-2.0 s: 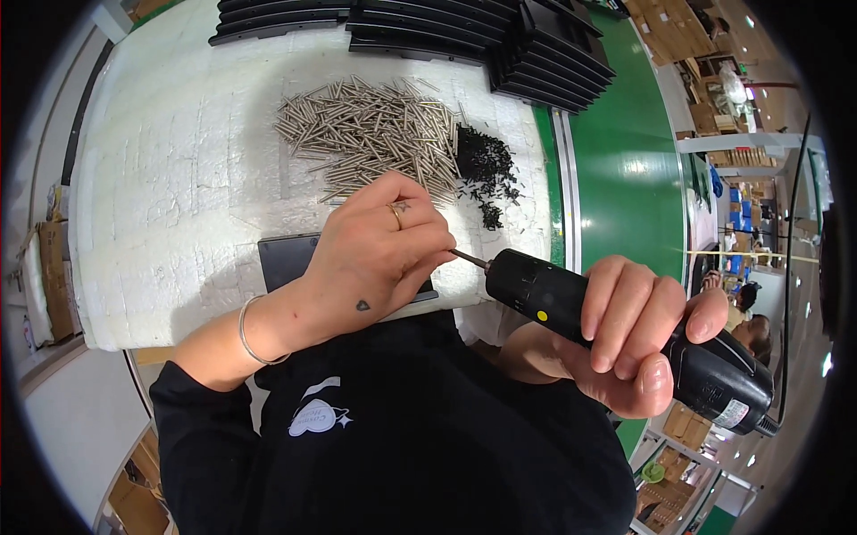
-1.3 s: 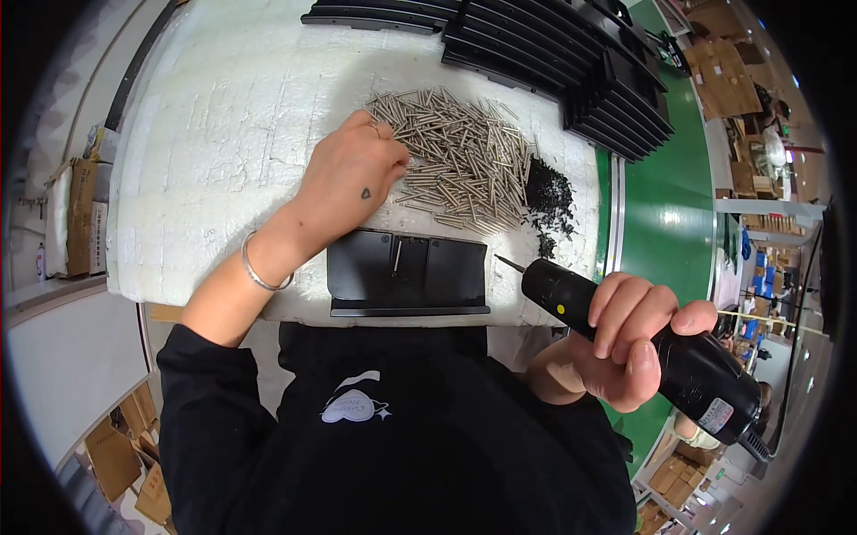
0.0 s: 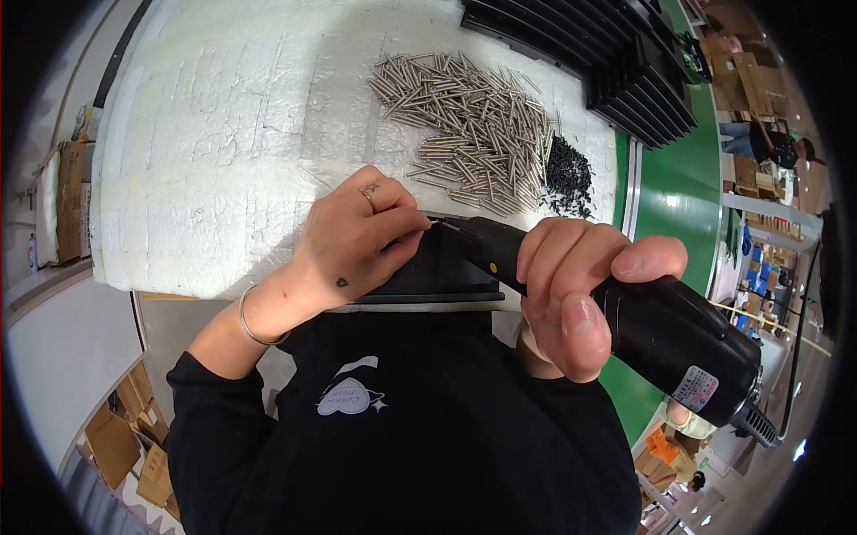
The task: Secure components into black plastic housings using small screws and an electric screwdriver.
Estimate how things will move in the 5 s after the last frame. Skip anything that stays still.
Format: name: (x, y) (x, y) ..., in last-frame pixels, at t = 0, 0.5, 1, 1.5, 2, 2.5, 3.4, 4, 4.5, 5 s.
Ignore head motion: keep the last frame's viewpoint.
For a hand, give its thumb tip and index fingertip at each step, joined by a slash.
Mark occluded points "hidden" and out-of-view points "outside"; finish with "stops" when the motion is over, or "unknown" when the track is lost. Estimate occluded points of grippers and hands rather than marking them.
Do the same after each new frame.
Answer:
black electric screwdriver: (623, 310) (613, 296) (692, 295) (687, 290) (698, 349) (684, 379) (667, 352) (618, 315) (592, 288) (566, 291)
black plastic housing: (426, 265) (431, 264) (436, 256) (408, 240) (441, 255) (349, 237) (349, 237) (399, 259) (393, 260) (389, 263)
left hand: (410, 237)/(419, 226) (412, 240)/(418, 230) (410, 290)/(427, 218) (347, 284)/(354, 203) (378, 291)/(409, 203) (506, 259)/(527, 249) (415, 169)/(416, 164) (355, 227)/(365, 211) (365, 230)/(370, 219) (367, 229)/(367, 220)
right hand: (547, 305)/(625, 263) (498, 280)/(576, 234) (696, 286)/(734, 250) (677, 262)/(696, 251) (701, 363)/(739, 336) (687, 421)/(738, 394) (671, 373)/(718, 341) (530, 317)/(622, 265) (495, 292)/(589, 232) (464, 301)/(554, 237)

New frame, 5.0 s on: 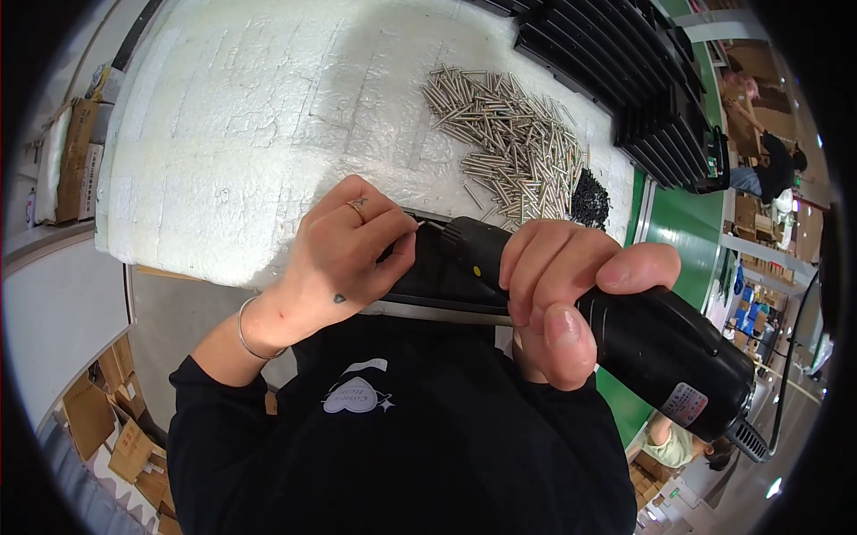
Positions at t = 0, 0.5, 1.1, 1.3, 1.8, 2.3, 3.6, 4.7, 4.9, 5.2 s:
black electric screwdriver: (613, 318) (610, 315) (696, 289) (679, 283) (696, 333) (701, 346) (669, 355) (619, 318) (602, 306) (600, 316)
black plastic housing: (423, 270) (430, 270) (445, 262) (459, 265) (439, 270) stops
silver metal pin: hidden hidden hidden hidden hidden hidden (455, 213) (437, 228) stops
left hand: (402, 235)/(407, 226) (411, 251)/(414, 242) (415, 257)/(417, 241) (447, 254)/(453, 242) (566, 246)/(581, 232) (577, 247)/(583, 233) (426, 222)/(435, 216) (417, 243)/(421, 233) stops
right hand: (522, 319)/(611, 274) (473, 285)/(554, 252) (683, 256)/(704, 243) (671, 253)/(691, 240) (708, 331)/(735, 307) (712, 360)/(746, 339) (656, 381)/(713, 352) (517, 318)/(602, 274) (484, 299)/(566, 254) (491, 288)/(568, 236)

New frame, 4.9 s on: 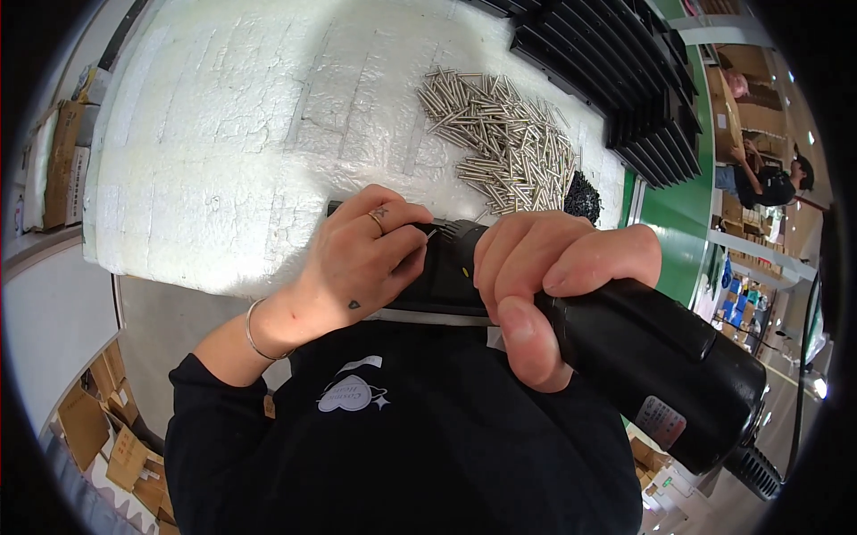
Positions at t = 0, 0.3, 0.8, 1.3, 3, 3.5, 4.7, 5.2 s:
black electric screwdriver: (605, 328) (603, 336) (673, 320) (679, 324) (665, 356) (668, 362) (672, 337) (685, 377)
black plastic housing: (434, 274) (433, 280) (441, 272) (185, 110) (162, 135) stops
black plastic housing: hidden hidden hidden hidden (538, 201) (571, 201) (487, 291) (474, 291)
left hand: (414, 251)/(416, 242) (415, 251)/(416, 241) (426, 307)/(471, 238) (171, 113)/(186, 72) (517, 231)/(525, 200) (559, 190)/(566, 199) (479, 294)/(520, 246) (563, 282)/(569, 272)
right hand: (491, 319)/(573, 279) (499, 308)/(575, 260) (698, 327)/(733, 294) (689, 316)/(712, 291) (670, 353)/(695, 327) (672, 355)/(696, 334) (680, 330)/(704, 306) (689, 402)/(725, 377)

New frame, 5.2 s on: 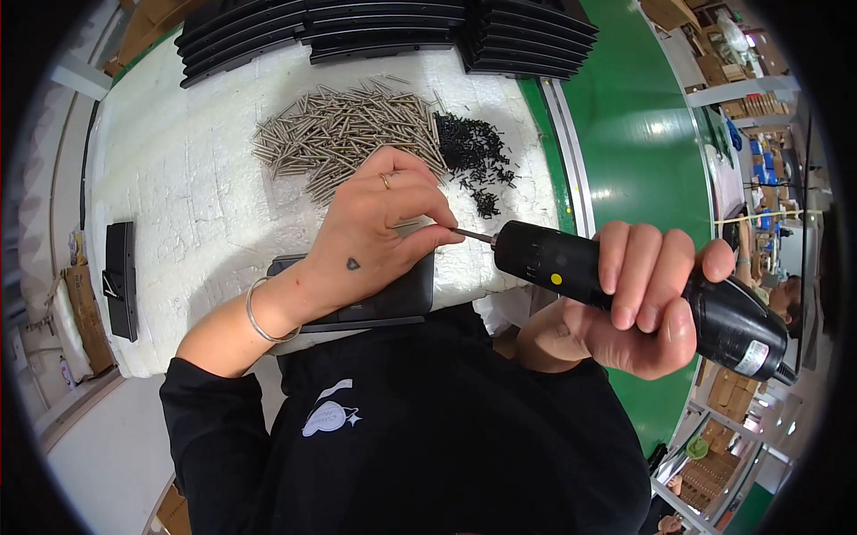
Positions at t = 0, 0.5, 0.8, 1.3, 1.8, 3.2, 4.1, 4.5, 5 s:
black electric screwdriver: (643, 288) (642, 299) (669, 281) (587, 311) (440, 311) (347, 317) (633, 186) (638, 185) (657, 218)
black plastic housing: (368, 297) (368, 297) (368, 297) (368, 297) (344, 297) (362, 293) (367, 285) (371, 277) (359, 289)
silver metal pin: hidden hidden hidden (353, 236) (338, 261) (343, 262) (349, 263) (352, 267) (356, 271)
left hand: (452, 237)/(445, 224) (442, 213)/(464, 182) (427, 238)/(428, 232) (333, 249)/(336, 238) (324, 284)/(323, 269) (340, 287)/(334, 277) (364, 332)/(355, 275) (377, 323)/(375, 251) (485, 178)/(489, 166)
right hand: (676, 324)/(720, 256) (660, 332)/(715, 279) (700, 296)/(736, 256) (615, 344)/(670, 277) (409, 337)/(453, 267) (319, 332)/(322, 274) (602, 155)/(624, 120) (611, 151)/(630, 133) (638, 190)/(681, 161)

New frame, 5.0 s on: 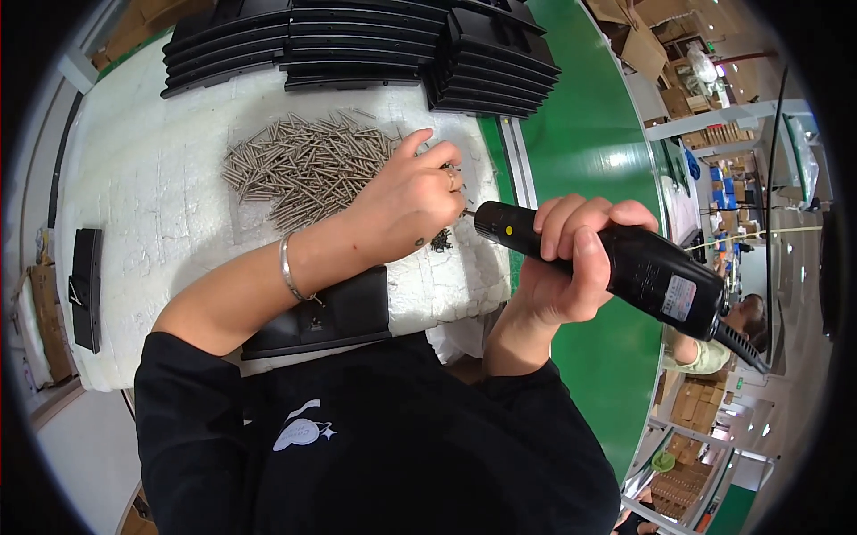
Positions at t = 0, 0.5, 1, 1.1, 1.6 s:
black electric screwdriver: (603, 254) (603, 263) (581, 276) (581, 271) (551, 299)
left hand: (445, 214)/(449, 203) (444, 218)/(444, 203) (424, 241)/(428, 224) (394, 237)/(393, 225) (344, 246)/(339, 243)
right hand: (586, 230)/(629, 202) (626, 269)/(661, 223) (614, 288)/(660, 232) (602, 272)/(643, 221) (571, 321)/(625, 252)

